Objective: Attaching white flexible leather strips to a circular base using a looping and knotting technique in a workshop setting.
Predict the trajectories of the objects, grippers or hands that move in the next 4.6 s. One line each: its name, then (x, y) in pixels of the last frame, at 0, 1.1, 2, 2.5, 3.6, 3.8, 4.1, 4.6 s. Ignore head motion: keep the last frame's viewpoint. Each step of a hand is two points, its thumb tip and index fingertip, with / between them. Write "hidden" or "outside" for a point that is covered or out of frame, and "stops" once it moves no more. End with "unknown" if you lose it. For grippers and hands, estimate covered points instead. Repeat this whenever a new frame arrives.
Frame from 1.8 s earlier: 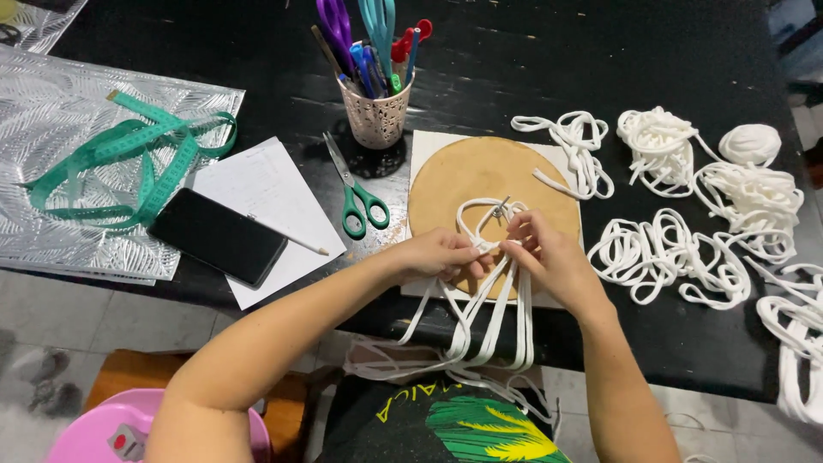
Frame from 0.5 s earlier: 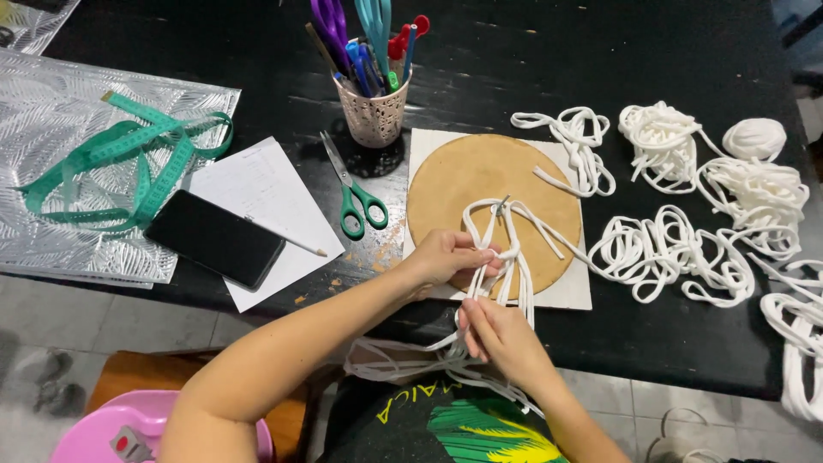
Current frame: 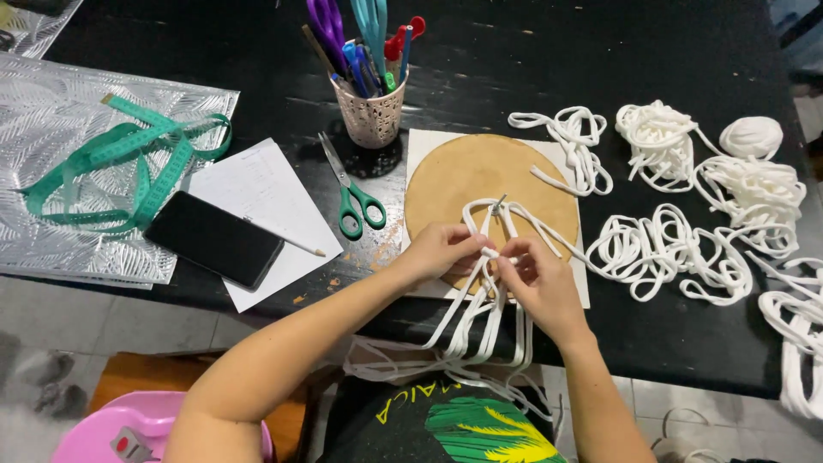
long white cord strip: (574, 144) (574, 144) (574, 144) (574, 144) (574, 144) (574, 144) (571, 135) (555, 117)
left hand: (489, 238)/(487, 242) (491, 273)/(455, 261) (465, 245)/(466, 235) (455, 227)/(459, 216) (502, 254)/(490, 240) (495, 251)/(483, 242) (518, 222)/(515, 210) (411, 40)/(449, 53)
right hand: (494, 263)/(503, 252) (494, 250)/(485, 244) (476, 267)/(468, 251) (506, 259)/(496, 232) (502, 255)/(507, 243) (521, 239)/(525, 220) (551, 174)/(559, 171) (601, 145)/(590, 148)

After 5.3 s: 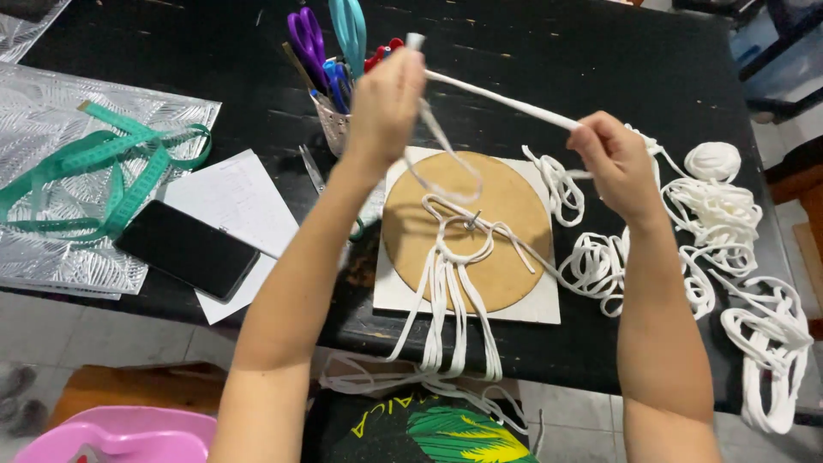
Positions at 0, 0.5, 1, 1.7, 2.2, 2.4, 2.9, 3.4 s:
long white cord strip: (508, 102) (505, 124) (523, 137) (506, 138) (511, 154) (514, 138) (526, 141) (512, 144)
left hand: (418, 67)/(422, 98) (506, 127)/(492, 164) (496, 121)/(489, 143) (502, 141)/(490, 174) (472, 142)/(466, 164) (504, 137)/(500, 165) (510, 135)/(501, 167) (408, 124)/(400, 146)
right hand: (579, 130)/(573, 147) (501, 138)/(506, 137) (541, 130)/(539, 145) (510, 150)/(510, 158) (536, 147)/(534, 156) (529, 140)/(530, 151) (539, 144)/(541, 157) (622, 161)/(609, 178)

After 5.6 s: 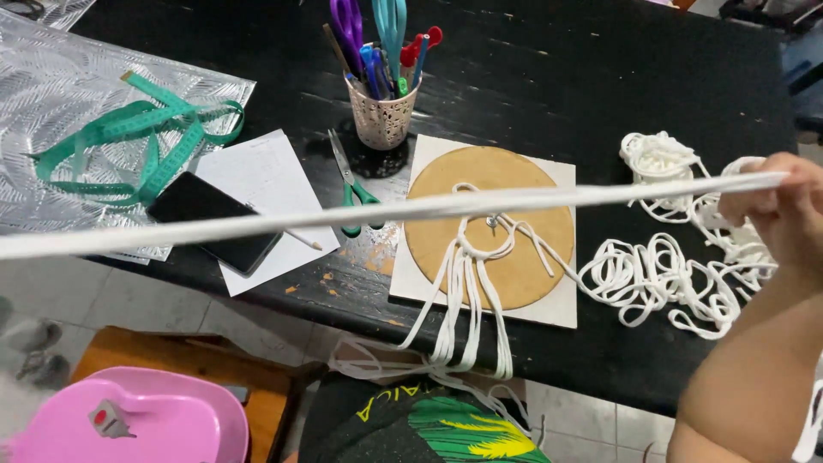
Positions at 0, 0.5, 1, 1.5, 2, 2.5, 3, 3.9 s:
long white cord strip: (405, 210) (486, 330) (512, 319) (615, 377) (586, 327) (536, 321) (508, 294) (507, 313)
right hand: (792, 182)/(757, 205) (533, 335)/(542, 334) (562, 310)/(548, 308) (685, 329)/(665, 345) (590, 327)/(582, 333) (509, 249)/(508, 242) (514, 252)/(518, 248) (509, 236)/(501, 244)

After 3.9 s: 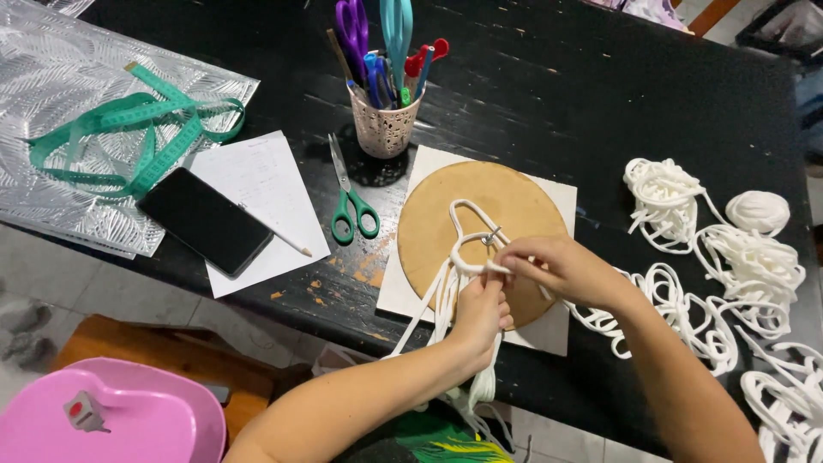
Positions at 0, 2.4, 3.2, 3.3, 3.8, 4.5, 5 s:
long white cord strip: (494, 337) (532, 336) (494, 319) (495, 320) (495, 315) (503, 314) (504, 324)
left hand: (501, 266)/(507, 278) (495, 265)/(518, 264) (489, 270)/(498, 268) (490, 275)/(499, 267) (502, 279)/(509, 264) (502, 264)/(520, 268) (500, 273)/(514, 278)

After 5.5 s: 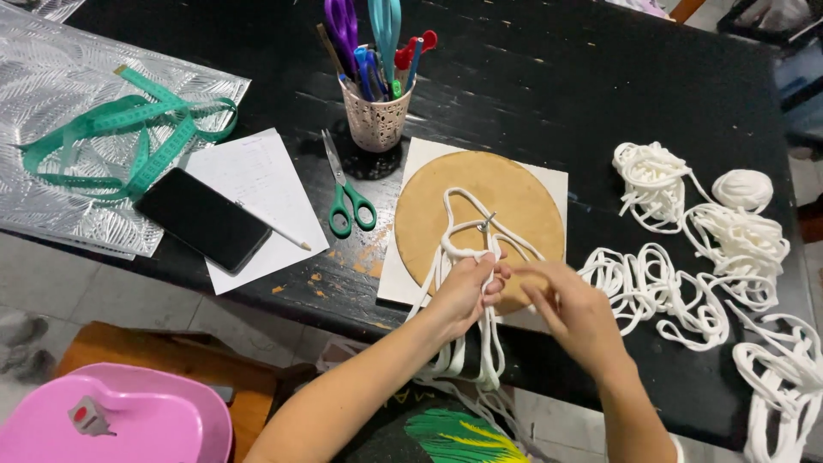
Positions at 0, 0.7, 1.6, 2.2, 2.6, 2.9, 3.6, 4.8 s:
long white cord strip: (490, 315) (485, 315) (483, 298) (486, 318) (483, 318) (483, 316) (485, 316) (492, 312)
left hand: (491, 255)/(505, 255) (482, 256)/(494, 260) (478, 248)/(496, 260) (480, 246)/(499, 243) (473, 248)/(496, 251) (473, 246)/(499, 248) (478, 251)/(498, 246) (473, 269)/(448, 262)
right hand: (522, 295)/(512, 280) (494, 250)/(490, 244) (479, 313)/(497, 338) (511, 298)/(511, 290) (491, 258)/(482, 235) (486, 264)/(485, 242) (484, 252)/(483, 242) (502, 256)/(500, 250)

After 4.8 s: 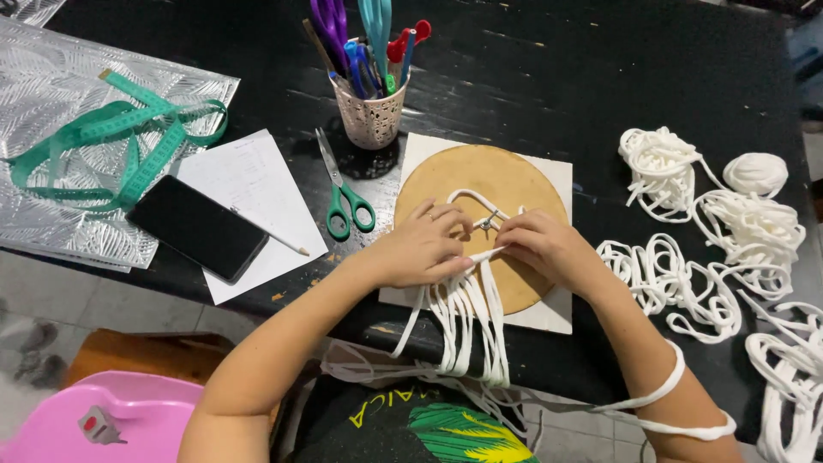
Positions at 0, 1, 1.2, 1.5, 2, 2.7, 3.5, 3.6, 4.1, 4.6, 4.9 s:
white cord loop with knotted strands: (471, 262) (468, 249) (464, 253) (469, 254) (485, 252) (476, 318) (475, 270) stops
left hand: (472, 265)/(447, 258) (449, 267)/(457, 235) (440, 234)/(421, 213) (458, 230)/(441, 215) (488, 210)/(497, 187) (460, 270)/(474, 240) (482, 273)/(479, 256) (494, 272)/(488, 254) (493, 270)/(483, 266) (491, 271)/(480, 267) (483, 279)/(472, 259)

